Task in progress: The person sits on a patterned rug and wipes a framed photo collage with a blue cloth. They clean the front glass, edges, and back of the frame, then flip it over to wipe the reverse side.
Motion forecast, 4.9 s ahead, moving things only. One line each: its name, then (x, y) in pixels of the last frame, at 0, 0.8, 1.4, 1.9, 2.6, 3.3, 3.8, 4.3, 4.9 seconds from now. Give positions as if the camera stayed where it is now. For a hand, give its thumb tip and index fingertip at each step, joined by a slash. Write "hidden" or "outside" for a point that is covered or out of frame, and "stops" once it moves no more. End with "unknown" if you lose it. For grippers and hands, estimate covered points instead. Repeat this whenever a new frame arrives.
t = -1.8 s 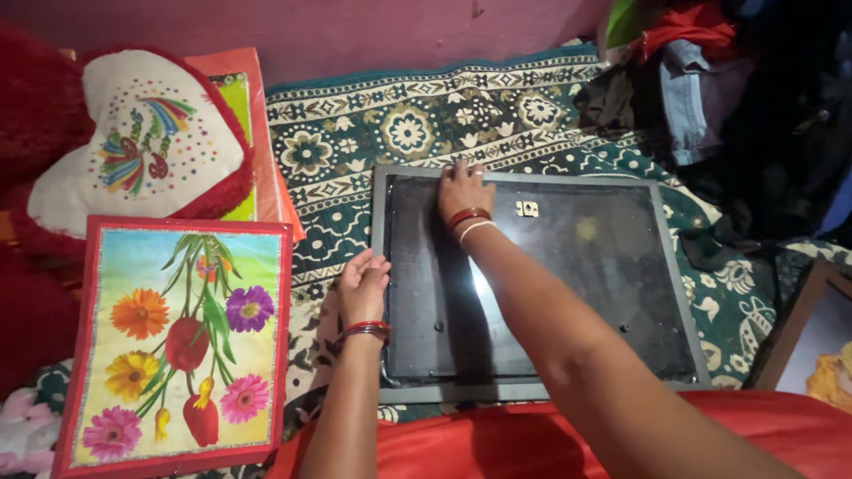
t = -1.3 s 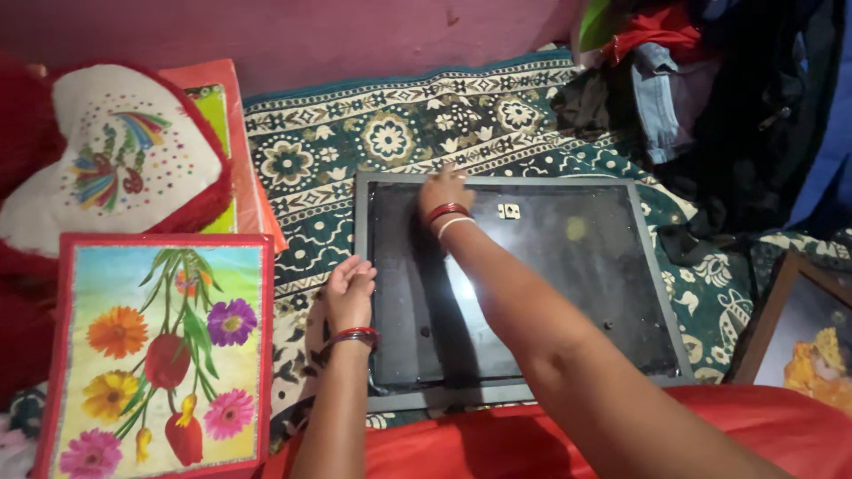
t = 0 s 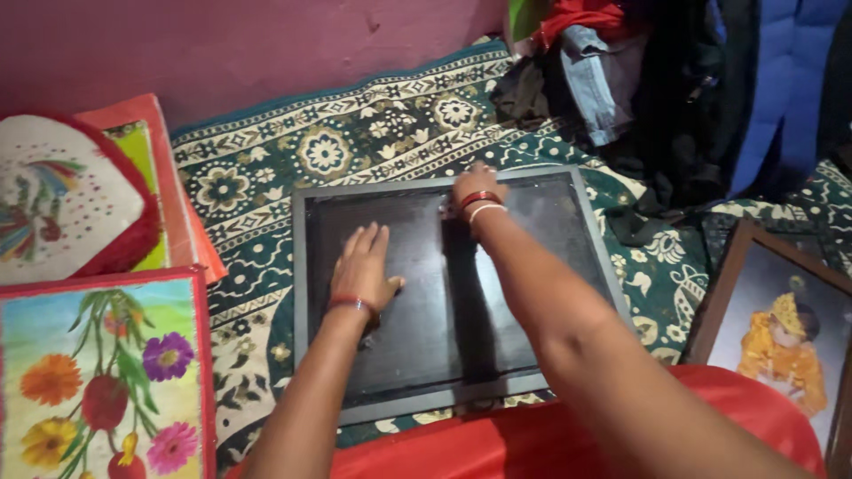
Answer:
blue cloth: hidden hidden hidden hidden hidden (547, 221) (548, 234) (549, 248) (555, 208)
left hand: (402, 284)/(383, 227) (390, 236)/(384, 213) (390, 241)/(386, 210) (387, 237)/(383, 208) (386, 239)/(382, 205) (398, 282)/(384, 211) (399, 279)/(388, 209) (396, 263)/(388, 209) (395, 265)/(388, 209)
right hand: (453, 196)/(458, 178) (464, 196)/(462, 182) (486, 184)/(487, 178) (530, 177)/(535, 167) (498, 189)/(495, 179) (505, 184)/(500, 173) (566, 189)/(565, 174) (556, 224)/(543, 202) (578, 197)/(564, 169)

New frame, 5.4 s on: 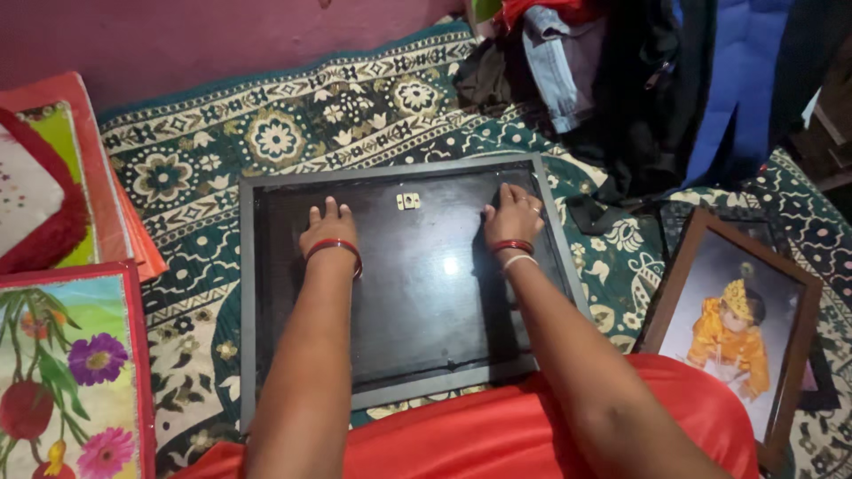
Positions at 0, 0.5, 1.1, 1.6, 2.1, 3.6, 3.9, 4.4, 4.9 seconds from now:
blue cloth: (503, 193) (486, 197) (466, 202) (441, 214) hidden (422, 193) (422, 195) (423, 200) (423, 204)
left hand: (352, 258)/(342, 201) (341, 236)/(340, 203) (340, 230)/(337, 200) (343, 237)/(338, 204) (340, 222)/(337, 196) (337, 244)/(330, 201) (330, 241)/(327, 203) (333, 240)/(330, 203) (339, 250)/(331, 202)
right hand: (488, 211)/(502, 187) (493, 202)/(484, 185) (472, 229)/(464, 206) (450, 226)/(436, 202) (450, 212)/(431, 190) (434, 197)/(416, 188) (392, 194)/(374, 190) (394, 195)/(377, 193) (442, 213)/(422, 204)

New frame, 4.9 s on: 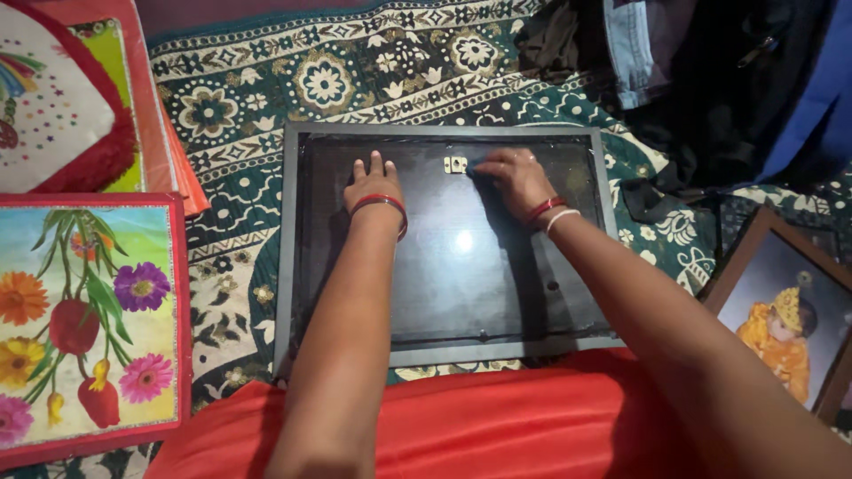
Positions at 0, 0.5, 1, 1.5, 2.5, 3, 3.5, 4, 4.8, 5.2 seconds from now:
blue cloth: (479, 170) (447, 185) (445, 190) (444, 196) (474, 209) (476, 206) (478, 203) (479, 183) (482, 179) (483, 177)
left hand: (390, 206)/(387, 158) (389, 195)/(387, 159) (386, 188)/(386, 161) (386, 191)/(386, 162) (386, 192)/(388, 162) (384, 195)/(386, 162) (384, 198)/(387, 162) (386, 187)/(388, 159) (387, 205)/(385, 160) (386, 191)/(387, 157)
right hand: (498, 181)/(479, 170) (456, 203)/(442, 184) (422, 173)/(413, 154) (464, 224)/(438, 198) (469, 190)/(473, 188) (458, 176)/(454, 170) (475, 161)/(478, 158) (484, 201)/(472, 182) (440, 210)/(420, 192) (485, 195)/(470, 183)

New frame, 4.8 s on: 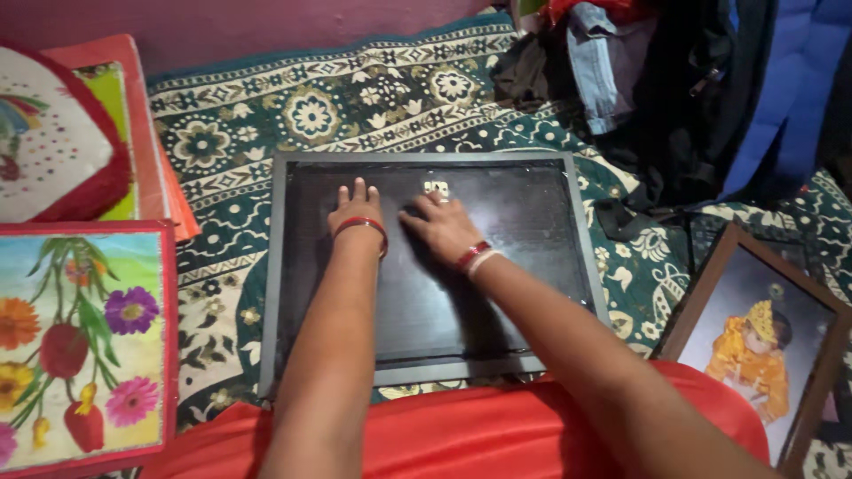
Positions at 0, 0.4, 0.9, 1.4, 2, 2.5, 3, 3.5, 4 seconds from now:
blue cloth: (464, 202) (465, 200) (508, 222) (478, 201) (480, 254) (440, 240) (387, 279) (401, 283) (380, 269)
left hand: (373, 229)/(371, 186) (372, 216)/(373, 184) (443, 220)/(433, 208) (410, 182)/(419, 195) (426, 249)/(375, 209) (383, 267)/(378, 257) (379, 257)/(347, 232) (405, 273)/(414, 252) (393, 241)/(382, 221)
right hand: (425, 233)/(404, 216) (468, 217)/(453, 206) (539, 188)/(516, 179) (516, 183)/(506, 178) (495, 193)/(485, 203) (497, 218)/(490, 220) (480, 267)/(474, 217) (475, 296)/(469, 227) (473, 296)/(467, 228)

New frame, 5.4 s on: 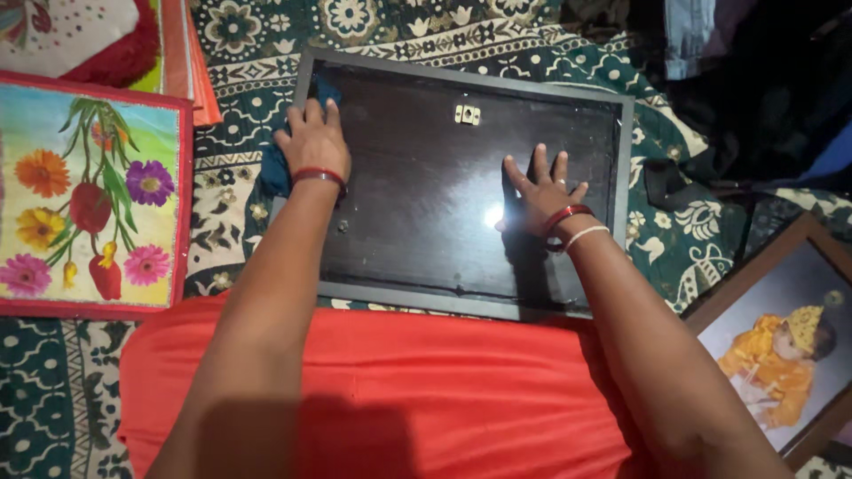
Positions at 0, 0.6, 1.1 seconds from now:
blue cloth: (293, 146) (300, 167) (337, 173)
left hand: (330, 127)/(330, 100) (342, 158)/(361, 151) (390, 137)/(380, 146)

